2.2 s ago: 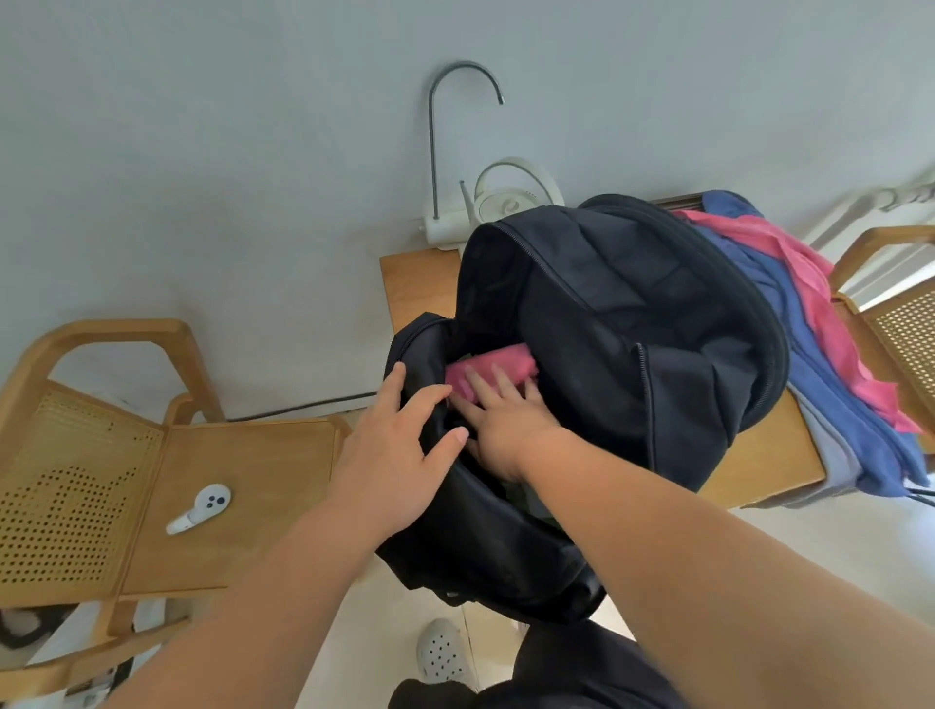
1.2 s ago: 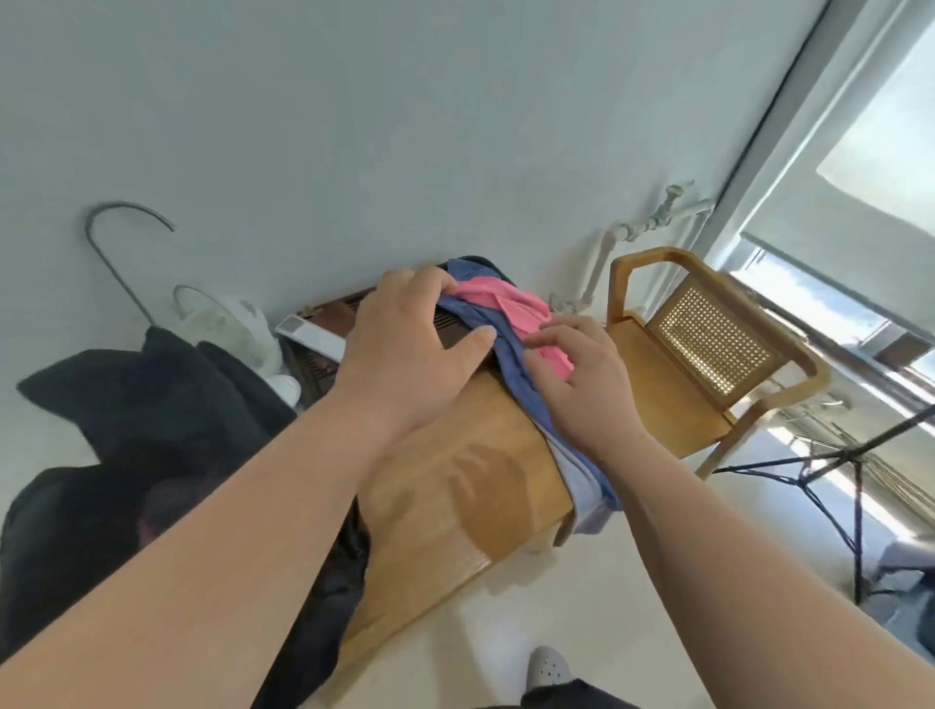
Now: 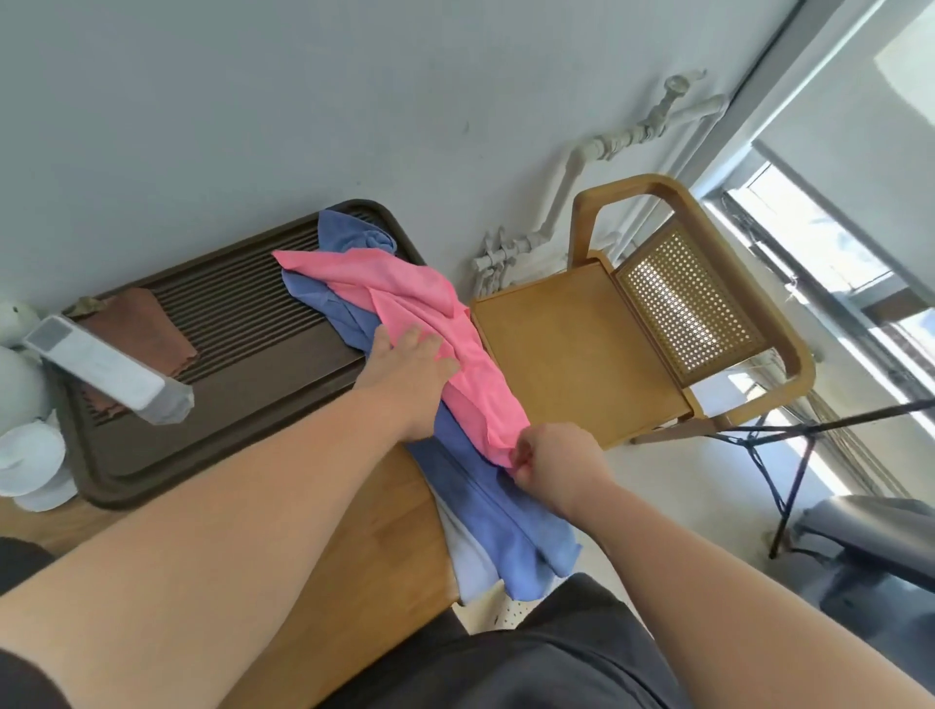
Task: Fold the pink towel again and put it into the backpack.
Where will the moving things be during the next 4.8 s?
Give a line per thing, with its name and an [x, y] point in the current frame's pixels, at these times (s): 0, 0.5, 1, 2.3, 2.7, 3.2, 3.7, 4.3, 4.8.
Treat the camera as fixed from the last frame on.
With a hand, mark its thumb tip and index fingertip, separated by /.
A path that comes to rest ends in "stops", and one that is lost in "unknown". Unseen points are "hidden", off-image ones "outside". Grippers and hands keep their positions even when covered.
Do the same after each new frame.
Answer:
pink towel: [446, 333] [509, 322] [542, 436] [417, 485] [413, 477] [415, 478] [439, 499] [448, 483] [433, 489]
left hand: [427, 412]/[451, 359] [448, 290]/[432, 309] [474, 495]/[410, 503] [331, 450]/[302, 432] [459, 559]/[417, 545] [438, 586]/[439, 586] [454, 587]/[443, 583] [343, 625]/[335, 632] [312, 613]/[324, 631]
right hand: [522, 462]/[516, 454] [619, 271]/[614, 295] [667, 248]/[667, 264] [484, 355]/[475, 331] [511, 447]/[526, 436] [568, 504]/[561, 498] [558, 538]/[538, 500] [367, 566]/[342, 546] [353, 573]/[320, 546]

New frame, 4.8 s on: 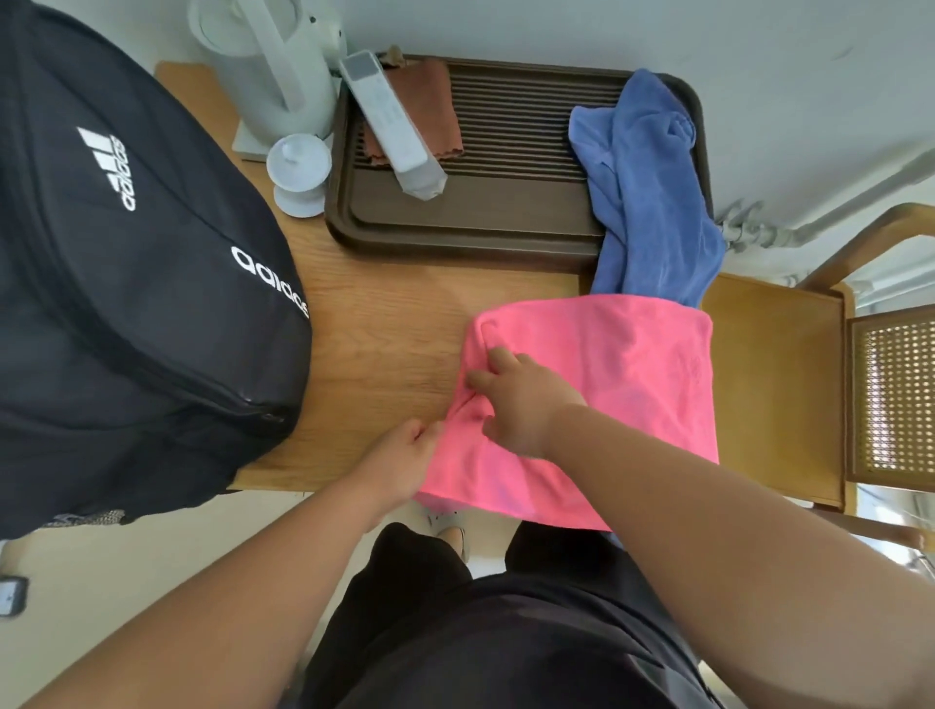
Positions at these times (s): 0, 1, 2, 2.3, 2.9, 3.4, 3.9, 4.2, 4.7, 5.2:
pink towel: [599, 395] [558, 424] [577, 377] [532, 420] [488, 431] [578, 414] [598, 420] [634, 417] [616, 422] [582, 429]
left hand: [443, 424]/[441, 446] [403, 405]/[391, 415] [389, 426]/[378, 436] [367, 405]/[366, 420] [316, 434]/[323, 410] [460, 447]/[450, 456] [562, 475]/[557, 477] [609, 484]/[620, 485] [570, 447]/[562, 462] [500, 484]/[496, 497]
right hand: [490, 417]/[469, 379] [465, 334]/[478, 329] [406, 370]/[403, 372] [422, 303]/[422, 325] [334, 317]/[333, 297] [497, 273]/[489, 262] [607, 319]/[569, 299] [659, 284]/[624, 293] [637, 355]/[627, 341] [494, 373]/[486, 327]

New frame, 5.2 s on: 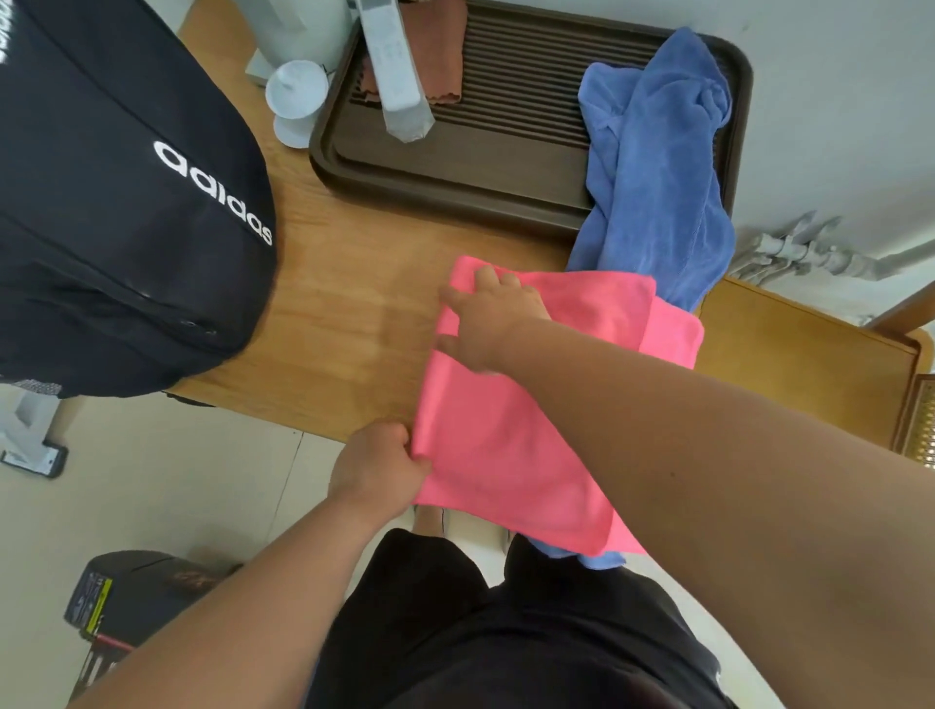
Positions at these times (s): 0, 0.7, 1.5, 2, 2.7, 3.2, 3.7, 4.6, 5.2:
pink towel: [526, 417] [407, 371] [419, 348] [413, 348] [424, 354] [436, 362] [449, 371] [438, 376] [424, 385]
left hand: [423, 452]/[410, 462] [282, 388]/[258, 386] [442, 458]/[413, 438] [408, 467]/[402, 467] [443, 493]/[444, 484] [476, 500]/[472, 494] [505, 512]/[501, 507] [410, 279]/[416, 241] [389, 299]/[382, 292]
right hand: [438, 336]/[447, 288] [322, 276]/[333, 224] [464, 349]/[481, 294] [465, 329]/[476, 293] [574, 314]/[550, 313] [577, 359]/[568, 360] [583, 353]/[578, 362] [532, 295]/[517, 280] [526, 323]/[507, 307]

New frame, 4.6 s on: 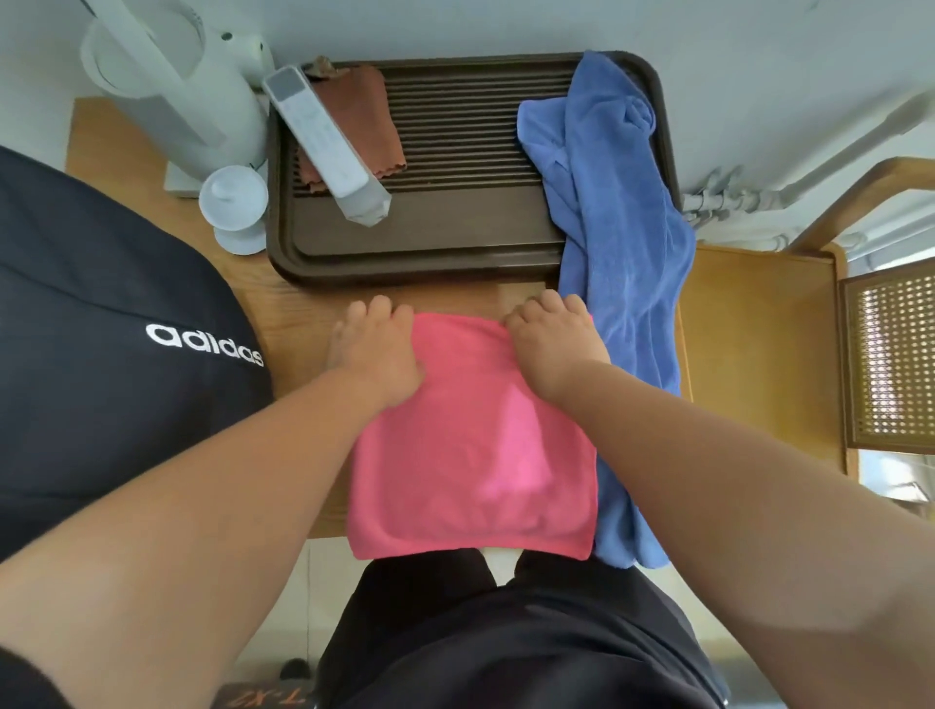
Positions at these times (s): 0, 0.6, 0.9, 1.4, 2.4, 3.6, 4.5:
pink towel: [470, 436] [473, 457] [495, 488] [651, 546] [632, 495] [607, 444] [571, 431]
left hand: [414, 353]/[404, 312] [408, 384]/[397, 378] [386, 428]/[366, 439] [468, 479]/[406, 520] [493, 385]/[492, 395] [490, 461]/[504, 471] [484, 423]/[448, 399]
right hand: [535, 334]/[512, 321] [550, 371]/[531, 363] [604, 415]/[620, 411] [880, 405]/[864, 424] [788, 372]/[815, 391] [733, 472]/[740, 483] [659, 403]/[651, 363]

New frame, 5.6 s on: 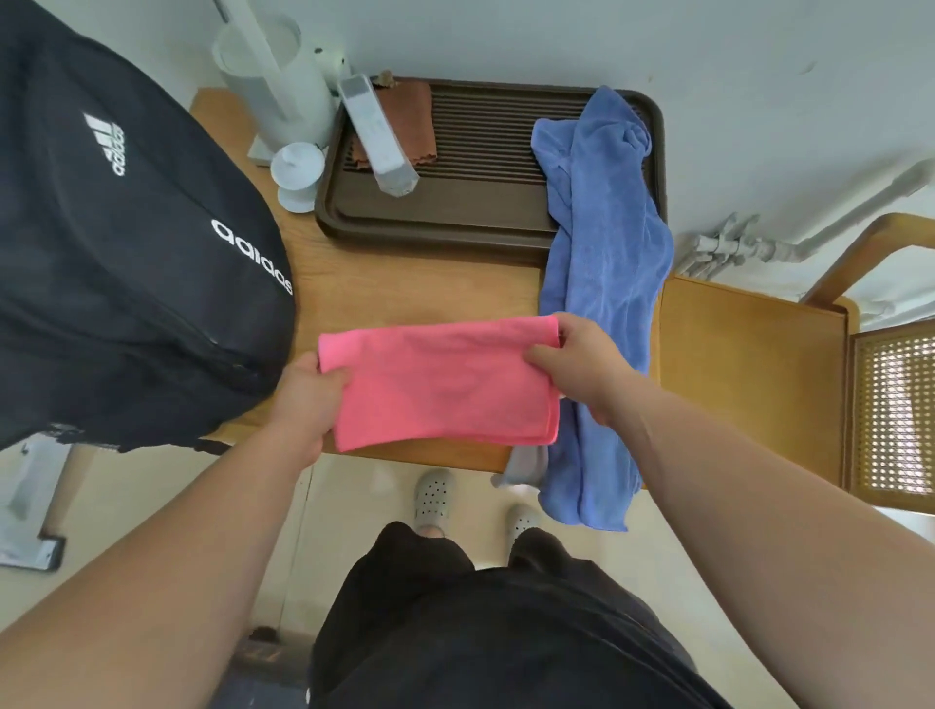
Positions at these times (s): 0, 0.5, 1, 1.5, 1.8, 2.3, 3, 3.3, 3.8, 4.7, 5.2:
pink towel: [443, 383] [410, 375] [432, 361] [468, 355] [485, 362] [472, 366] [447, 393] [452, 409] [453, 412] [442, 374] [449, 387]
left hand: [344, 373]/[347, 356] [325, 373]/[323, 328] [392, 335]/[396, 296] [514, 351]/[509, 315] [475, 369]/[469, 332] [511, 399]/[471, 330] [427, 396]/[386, 360] [436, 413]/[414, 341] [438, 390]/[431, 365] [445, 427]/[427, 359] [442, 392]/[444, 340]
right hand: [537, 351]/[529, 343] [400, 419]/[393, 357] [456, 357]/[458, 345] [520, 354]/[518, 337] [508, 380]/[524, 405] [497, 369]/[484, 329] [481, 416]/[498, 414] [470, 400]/[482, 357] [479, 403]/[487, 375] [456, 382]/[468, 360] [466, 404]/[474, 357]

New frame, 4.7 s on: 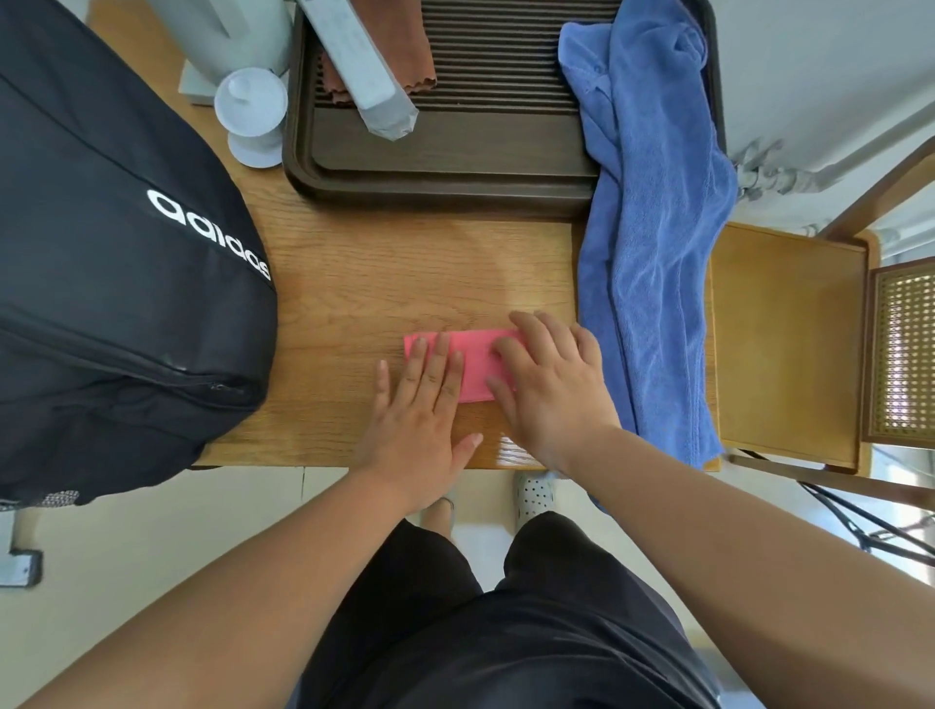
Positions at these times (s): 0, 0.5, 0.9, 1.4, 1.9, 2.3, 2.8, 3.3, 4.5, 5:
pink towel: [470, 365] [478, 379] [519, 395] [365, 326] hidden hidden outside outside [28, 257] [89, 267]
left hand: [479, 427]/[451, 348] [472, 387]/[466, 322] [491, 412]/[486, 384] [337, 400]/[177, 213] unknown
right hand: [491, 376]/[499, 345] [500, 396]/[503, 339] [570, 397]/[563, 360] [448, 246]/[446, 91] unknown

